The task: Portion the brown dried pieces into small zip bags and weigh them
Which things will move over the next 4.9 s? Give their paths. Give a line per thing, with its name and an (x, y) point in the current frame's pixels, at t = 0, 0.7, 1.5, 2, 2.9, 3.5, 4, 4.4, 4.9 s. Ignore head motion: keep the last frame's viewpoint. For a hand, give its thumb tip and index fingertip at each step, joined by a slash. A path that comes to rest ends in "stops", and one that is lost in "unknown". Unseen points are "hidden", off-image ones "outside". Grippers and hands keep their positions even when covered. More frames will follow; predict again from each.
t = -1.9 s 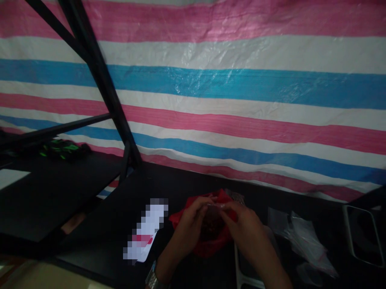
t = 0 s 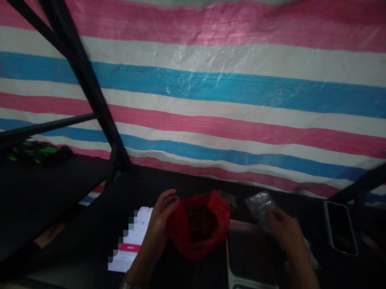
small clear zip bag: (228, 199) (227, 198) (211, 206) (191, 209) (183, 210) (196, 201) (184, 207) (184, 214) hidden
left hand: (181, 198)/(174, 190) (168, 211)/(167, 206) (208, 210)/(209, 215) (206, 216)/(202, 228) (200, 211)/(199, 225) (192, 213)/(197, 197) (190, 204)/(194, 200) (191, 205)/(198, 204) (192, 206)/(196, 201)
right hand: (266, 207)/(263, 213) (231, 203)/(228, 201) (227, 206)/(223, 209) (205, 224)/(202, 223) (212, 202)/(208, 199) (209, 205)/(211, 191) (207, 207)/(202, 198) (211, 207)/(208, 206) (216, 201)/(214, 204)

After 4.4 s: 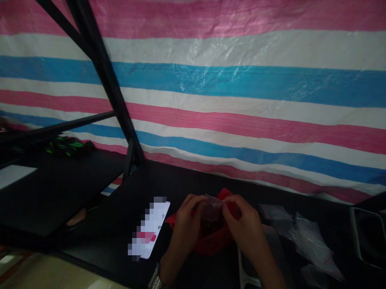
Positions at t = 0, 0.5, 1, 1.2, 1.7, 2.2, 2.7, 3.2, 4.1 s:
small clear zip bag: (212, 208) (223, 203) (276, 214) (274, 211) (279, 213) stops
small clear zip bag: hidden hidden (242, 205) (242, 205) (241, 205) (251, 197) (226, 203) (224, 203) (212, 200)
left hand: (203, 201)/(210, 200) (204, 202)/(208, 197) (194, 199)/(199, 195) (193, 198)/(198, 195) (192, 201)/(198, 201) (216, 223)/(224, 220) (226, 211)/(221, 211) (225, 209)/(217, 208) (208, 205)/(204, 195)
right hand: (224, 204)/(220, 203) (229, 199)/(227, 201) (288, 210)/(292, 209) (276, 207)/(275, 203) (246, 203)/(246, 202) (246, 201)/(242, 202) (225, 221)/(221, 219) (224, 215)/(229, 216) (228, 201)/(225, 202)

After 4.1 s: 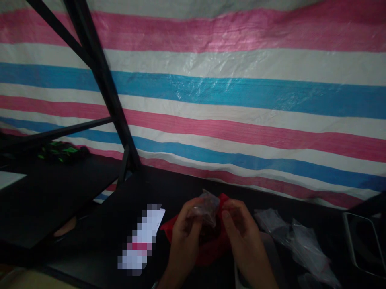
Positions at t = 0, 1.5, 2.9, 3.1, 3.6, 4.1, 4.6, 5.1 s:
small clear zip bag: (206, 208) (205, 218) (213, 219) (210, 222) (213, 215) (213, 216) (213, 213) (210, 214)
left hand: (203, 212)/(199, 202) (198, 204)/(203, 205) (207, 211)/(213, 211) (198, 208)/(204, 206) (207, 216)/(207, 207) (206, 219)/(211, 212) (202, 217)/(208, 211) (201, 213)/(205, 209)
right hand: (223, 208)/(220, 209) (222, 223)/(219, 216) (221, 220)/(211, 212) (221, 216)/(212, 215) (220, 213)/(211, 211) (221, 213)/(213, 208) stops

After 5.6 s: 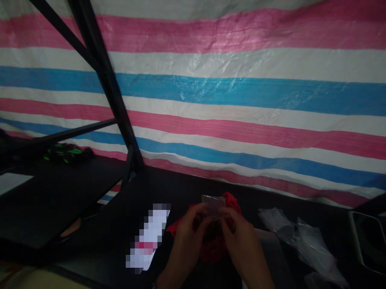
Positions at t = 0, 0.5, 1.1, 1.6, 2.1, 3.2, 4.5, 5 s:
small clear zip bag: (213, 206) (209, 209) (204, 210) (302, 212) (281, 224) stops
red plastic bag of brown dried pieces: (207, 230) (207, 230) (207, 230) (207, 230) (215, 227) (212, 243) (215, 234) (211, 246)
left hand: (209, 217)/(211, 208) (209, 220)/(211, 207) (208, 220)/(207, 205) (196, 212)/(193, 201) (193, 213)/(194, 205) (198, 232)/(186, 218) (197, 224)/(202, 216) (194, 219)/(199, 215)
right hand: (224, 219)/(215, 212) (224, 219)/(217, 209) (218, 221)/(212, 207) (291, 218)/(295, 213) (301, 225)/(299, 223) (227, 225)/(225, 208) unknown

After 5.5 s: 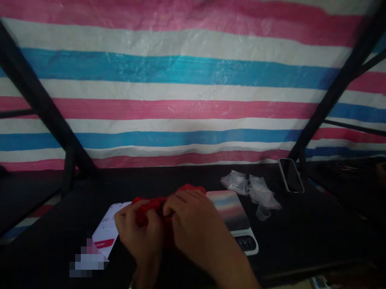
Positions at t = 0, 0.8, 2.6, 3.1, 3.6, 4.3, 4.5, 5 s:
red plastic bag of brown dried pieces: (169, 210) (169, 220) stops
left hand: (146, 210)/(147, 204) (152, 251)/(143, 242) unknown
right hand: (193, 211)/(180, 201) (243, 224)/(228, 205) (242, 236)/(237, 205) (243, 234)/(240, 206) (239, 241)/(230, 222) (244, 241)/(234, 220) (250, 239)/(240, 220) (252, 239)/(243, 214)

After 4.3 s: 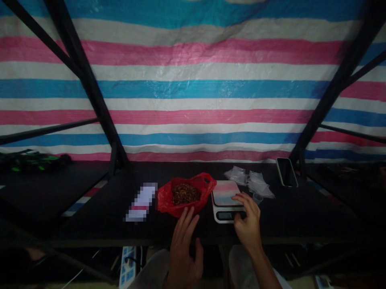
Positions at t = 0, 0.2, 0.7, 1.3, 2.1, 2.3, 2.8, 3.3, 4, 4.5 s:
small clear zip bag: hidden hidden hidden hidden (255, 181) (256, 183) (211, 212) (212, 202) (189, 226) (180, 222)
small clear plastic cup: (258, 198) (258, 198) (258, 198) (258, 198) hidden hidden hidden hidden (195, 176) (194, 190)
left hand: (193, 235)/(198, 216) (198, 233)/(202, 215) (198, 234)/(202, 218) (191, 230)/(192, 217) (179, 231)/(179, 221) (172, 232)/(174, 225) (208, 206)/(206, 189) (212, 202)/(211, 190) (194, 234)/(197, 226) (183, 227)/(189, 217)
right hand: (239, 215)/(232, 199) (243, 214)/(236, 199) (246, 216)/(240, 198) (244, 213)/(239, 193) (257, 181)/(254, 179) (260, 182)/(258, 182) (208, 213)/(209, 221) (213, 199)/(217, 207) (192, 180)/(192, 164) (204, 194)/(187, 187)

